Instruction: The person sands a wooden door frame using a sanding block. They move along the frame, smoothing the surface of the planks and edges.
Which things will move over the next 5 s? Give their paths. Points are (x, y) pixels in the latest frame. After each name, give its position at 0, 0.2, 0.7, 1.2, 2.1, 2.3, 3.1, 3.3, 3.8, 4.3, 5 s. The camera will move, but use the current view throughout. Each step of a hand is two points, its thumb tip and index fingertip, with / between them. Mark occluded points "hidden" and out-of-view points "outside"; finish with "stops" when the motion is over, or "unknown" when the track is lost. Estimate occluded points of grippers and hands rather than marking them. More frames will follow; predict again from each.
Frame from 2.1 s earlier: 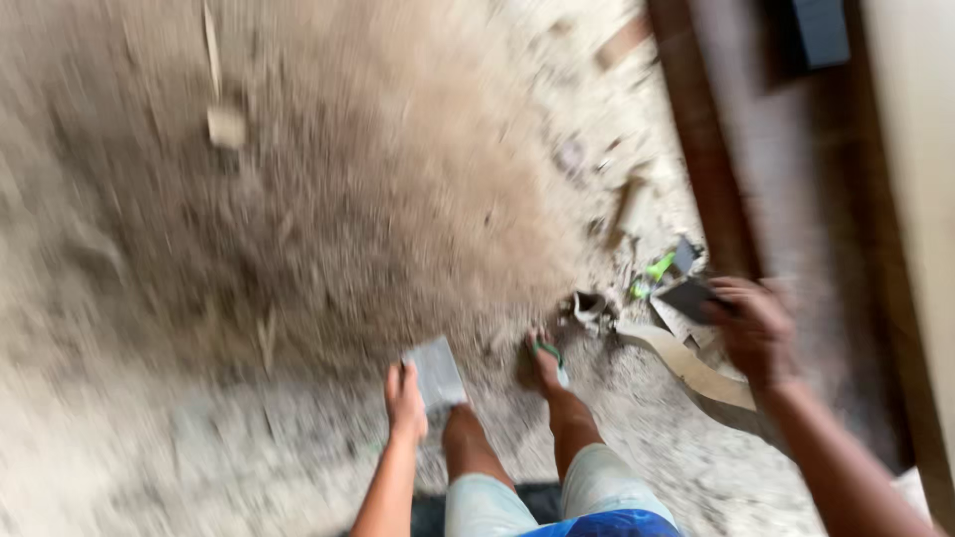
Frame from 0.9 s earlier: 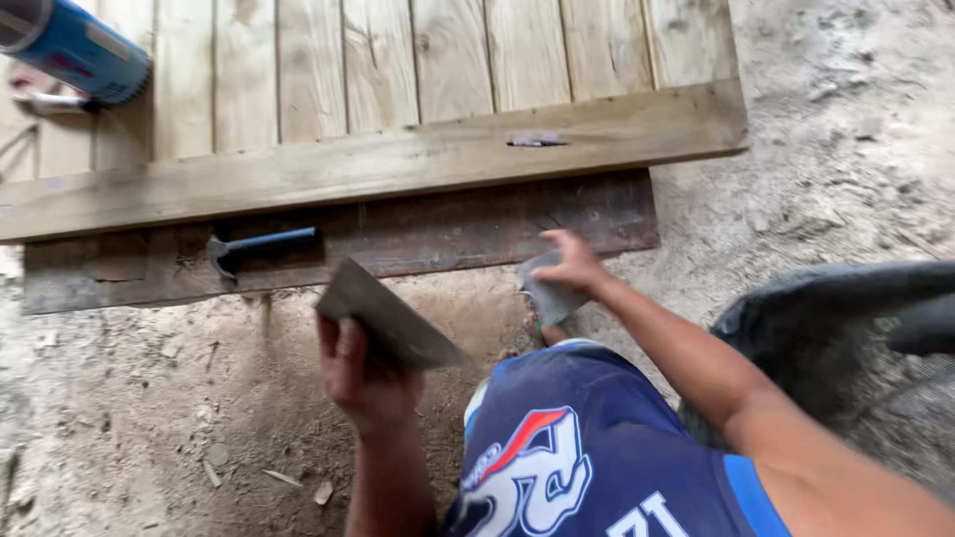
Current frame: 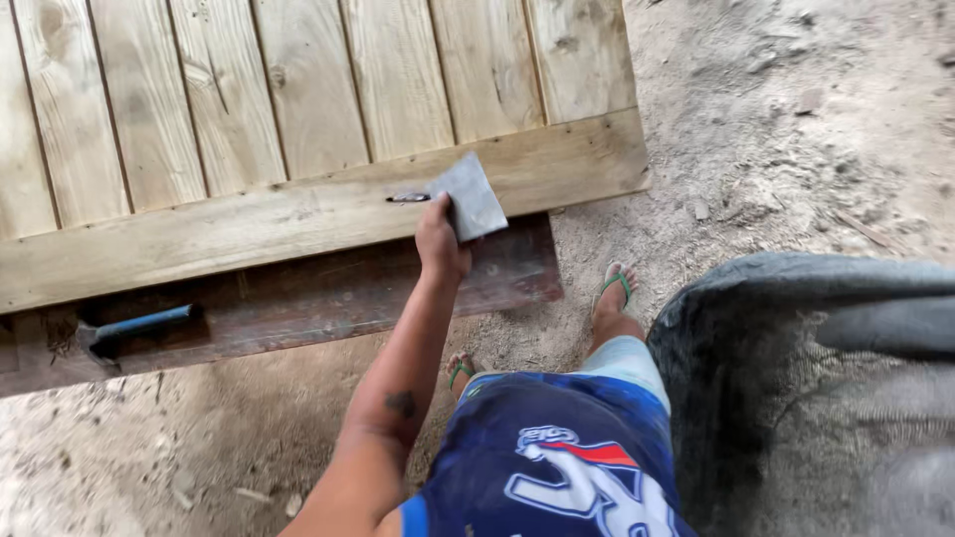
dark square metal scraper: (469, 197) (468, 150) (502, 159) (533, 169) hidden hidden hidden hidden hidden hidden hidden
grey rectangular metal scraper: (709, 405) (766, 415) outside outside outside outside outside outside outside outside outside
left hand: (441, 196)/(454, 191) (441, 156)/(450, 147) (482, 176)/(487, 175) (503, 192)/(495, 211) (405, 5)/(365, 14) stops
right hand: (678, 444)/(693, 444) (756, 404)/(775, 405) outside outside outside outside outside outside outside outside outside

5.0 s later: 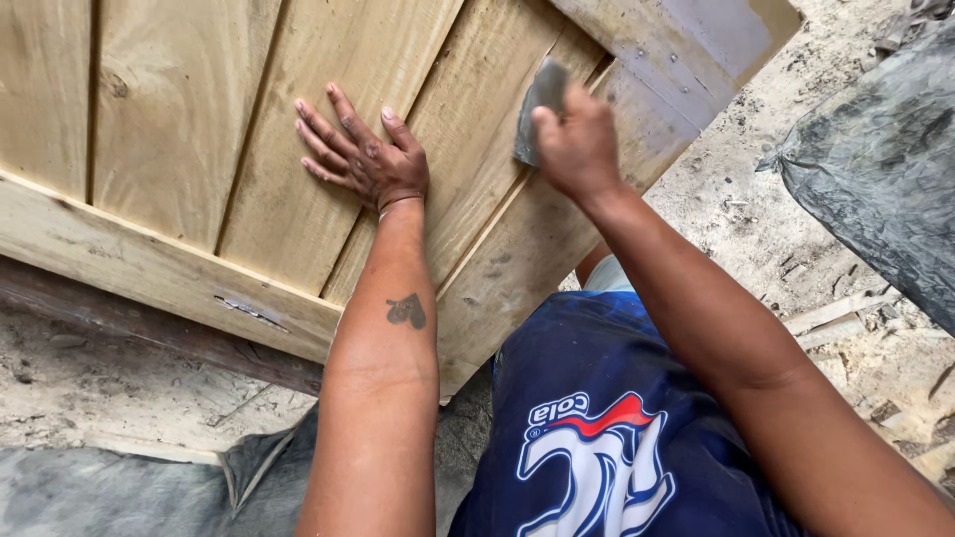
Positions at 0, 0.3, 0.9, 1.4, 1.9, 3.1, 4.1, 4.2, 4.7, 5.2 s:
grey rectangular metal scraper: (539, 112) (480, 176) (531, 166) (500, 86) (498, 84) (524, 58) (579, 116) (540, 83) (535, 57) (537, 52)
left hand: (383, 111)/(326, 84) (388, 115)/(330, 87) (571, 194)/(542, 144) (525, 93)/(524, 109) (520, 101)/(518, 117) (537, 70)/(534, 73) (569, 105)/(567, 97) (547, 86)/(544, 85) (543, 69)/(536, 71) (543, 68)/(533, 73)
right hand: (540, 106)/(533, 75) (497, 182)/(492, 167) (536, 209)/(550, 166) (568, 191)/(562, 181) (561, 188)/(559, 172) stops

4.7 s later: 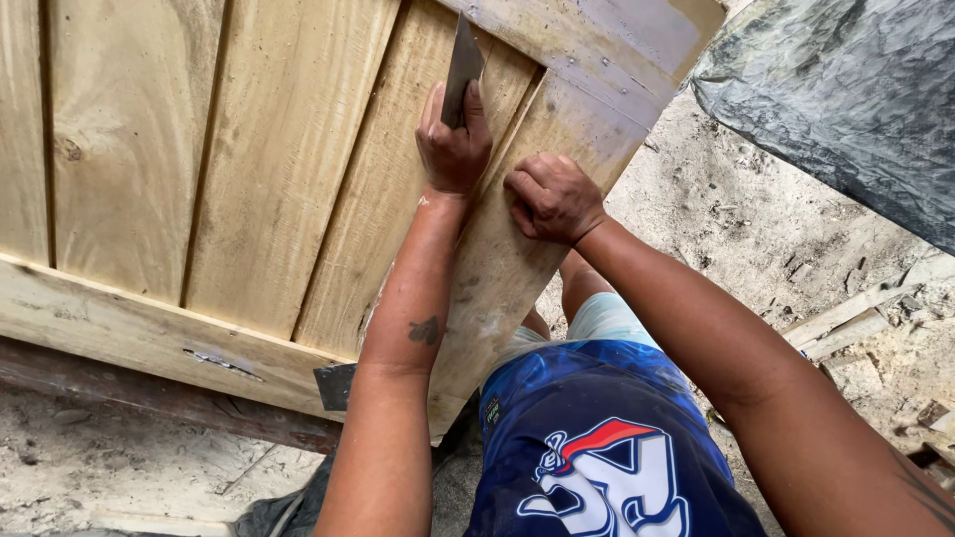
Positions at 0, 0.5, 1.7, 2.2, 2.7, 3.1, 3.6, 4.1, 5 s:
grey rectangular metal scraper: (463, 70) (465, 66) (474, 56) (487, 45) (472, 40) (503, 47) (506, 44) (456, 136) (575, 169)
left hand: (472, 81)/(468, 85) (473, 80)/(466, 87) (478, 76)/(476, 77) (490, 62)/(487, 61) (480, 72)/(476, 70) (501, 60)/(495, 49) (497, 59)/(494, 38) (475, 165)/(462, 147) (487, 28)/(478, 34)
right hand: (517, 200)/(508, 178) (517, 197)/(507, 178) (517, 196)/(509, 176) (522, 198)/(515, 175) (517, 196)/(514, 171) (521, 200)/(516, 175) (526, 200)/(518, 178) (513, 183)/(520, 165) (573, 185)/(575, 157)

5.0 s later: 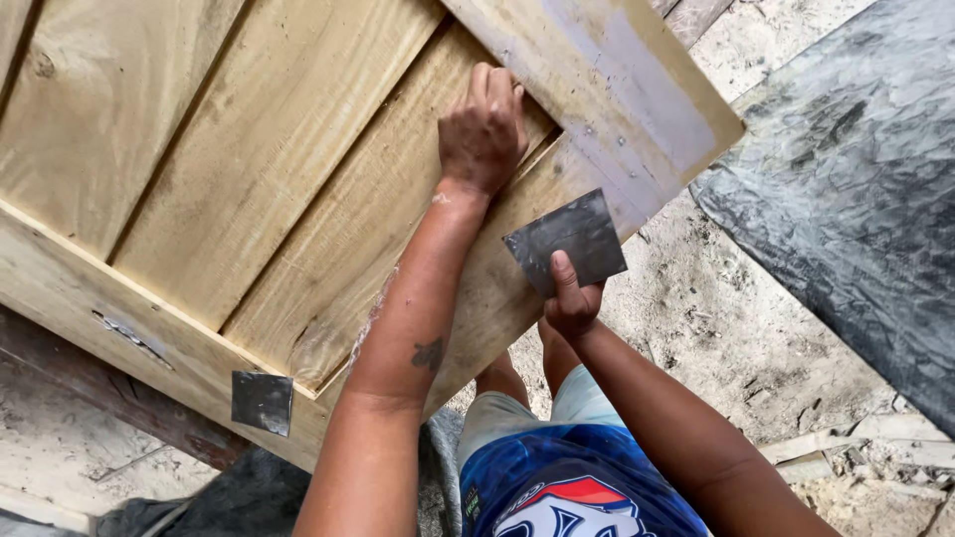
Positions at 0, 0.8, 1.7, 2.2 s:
grey rectangular metal scraper: (566, 243) (659, 160) (511, 56) (503, 34)
left hand: (514, 86)/(505, 88) (522, 95)/(514, 110) (480, 431)/(488, 420) (283, 251)/(276, 237)
right hand: (560, 258)/(568, 231) (636, 172)/(651, 137) (513, 82)/(534, 87) (497, 73)/(492, 79)

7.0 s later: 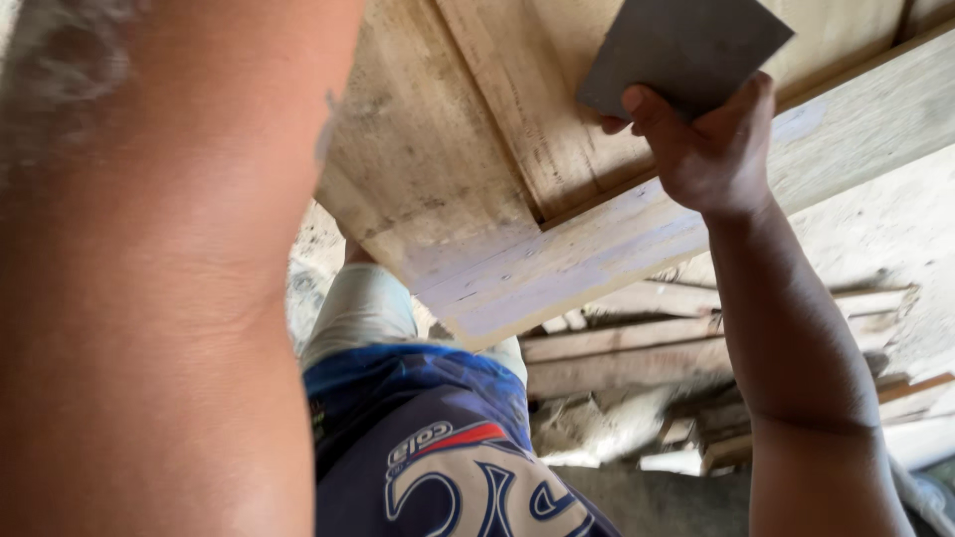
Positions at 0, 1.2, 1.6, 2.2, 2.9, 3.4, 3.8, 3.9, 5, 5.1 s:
grey rectangular metal scraper: (682, 54) (693, 130) (536, 199) (545, 185) (549, 174) (537, 182) (530, 183) (529, 181) (558, 214) (559, 213)
right hand: (630, 92)/(625, 101) (651, 151)/(646, 144) (582, 187)/(597, 126) (542, 184)/(589, 124) (563, 181)/(583, 117) (572, 180)/(585, 120) (579, 188)/(587, 122) (575, 188)/(584, 122) (588, 220)/(598, 162) (588, 221)/(597, 164)

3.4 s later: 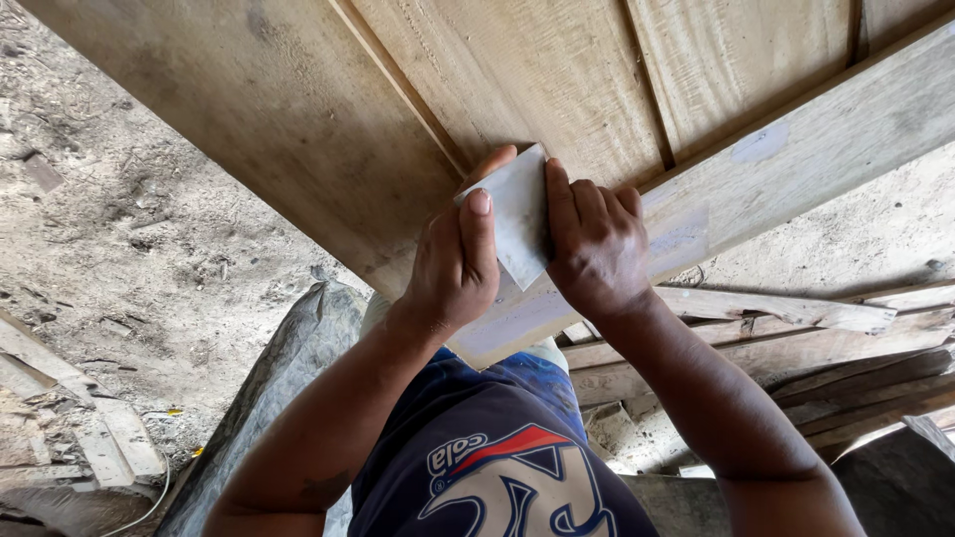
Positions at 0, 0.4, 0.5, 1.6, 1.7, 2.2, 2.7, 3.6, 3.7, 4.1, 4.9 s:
grey rectangular metal scraper: (513, 216) (509, 216) (508, 214) (539, 241) (541, 240) (637, 141) (764, 98) (737, 113) (719, 110) (668, 99) (633, 103)
left hand: (480, 196)/(505, 154) (476, 206)/(500, 164) (473, 208)/(496, 167) (519, 229)/(530, 204) (521, 228)/(533, 196) (577, 144)/(577, 182) (574, 199)/(557, 202) (453, 210)/(459, 192) (322, 207)/(326, 188) (484, 193)/(509, 175) (467, 128)/(487, 119)
right hand: (551, 209)/(556, 155) (559, 216)/(558, 157) (555, 215)/(557, 156) (573, 242)/(574, 190) (573, 243)/(574, 192) (616, 180)/(620, 173) (753, 122)/(732, 115) (736, 115)/(705, 112) (703, 130)/(682, 132) (659, 111)/(636, 108) (611, 125)/(610, 132)

